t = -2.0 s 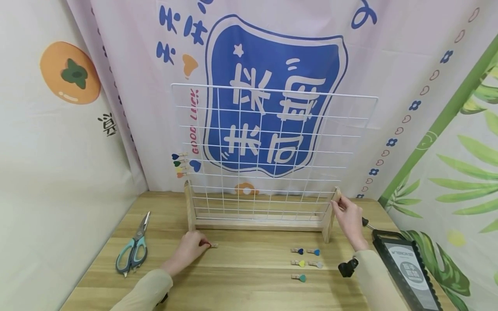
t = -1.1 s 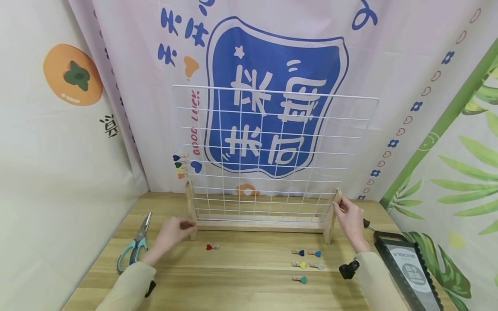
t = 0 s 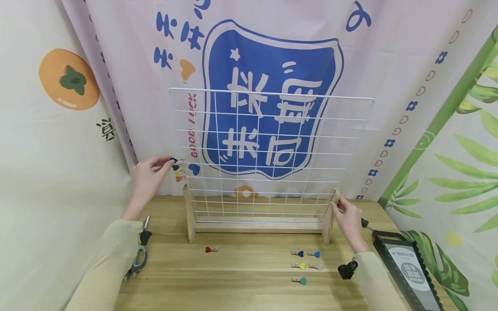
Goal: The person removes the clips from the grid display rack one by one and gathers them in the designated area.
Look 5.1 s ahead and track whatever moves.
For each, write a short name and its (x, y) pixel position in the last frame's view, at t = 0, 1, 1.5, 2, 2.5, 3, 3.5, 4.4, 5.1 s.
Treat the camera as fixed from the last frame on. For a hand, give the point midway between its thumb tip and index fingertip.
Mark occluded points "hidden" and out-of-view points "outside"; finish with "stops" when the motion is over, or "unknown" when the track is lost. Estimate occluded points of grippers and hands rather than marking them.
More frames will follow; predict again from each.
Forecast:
navy heart wooden clip: (177, 160) (167, 157) (174, 180) (210, 215) (227, 240) (230, 249) stops
left hand: (166, 159) (155, 158) (161, 180) (198, 216) (217, 238) (222, 247) (222, 251) (188, 207) (165, 168)

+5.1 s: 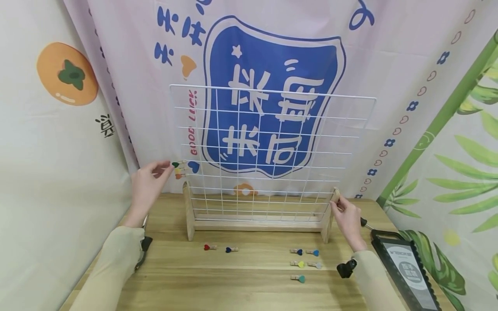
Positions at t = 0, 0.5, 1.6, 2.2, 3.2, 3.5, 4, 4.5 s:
dark green heart wooden clip: (179, 164) (179, 164) (186, 195) (225, 246) (233, 261) stops
left hand: (165, 165) (168, 163) (174, 195) (214, 244) (223, 259) (222, 258) (206, 225) (172, 185)

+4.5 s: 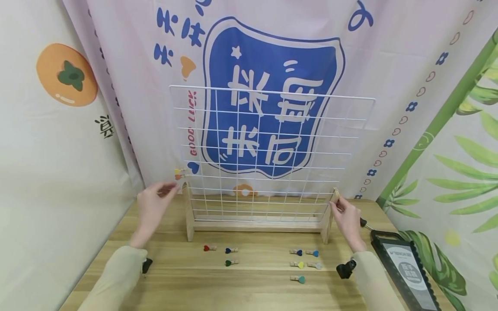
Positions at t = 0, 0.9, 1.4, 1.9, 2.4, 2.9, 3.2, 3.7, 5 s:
yellow heart wooden clip: (181, 171) (180, 171) (176, 168) (167, 180) (186, 211) (207, 246) (207, 252) stops
left hand: (171, 186) (169, 170) (165, 167) (156, 180) (174, 211) (196, 244) (200, 250) (199, 253) (170, 178)

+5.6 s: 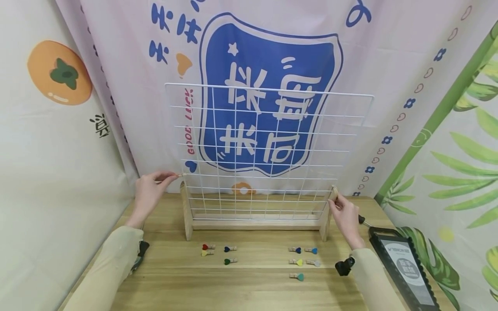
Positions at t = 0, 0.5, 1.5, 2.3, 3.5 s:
orange heart wooden clip: (179, 175) (176, 177) (191, 215) (210, 259) (212, 263)
left hand: (170, 175) (166, 176) (179, 215) (202, 258) (201, 262)

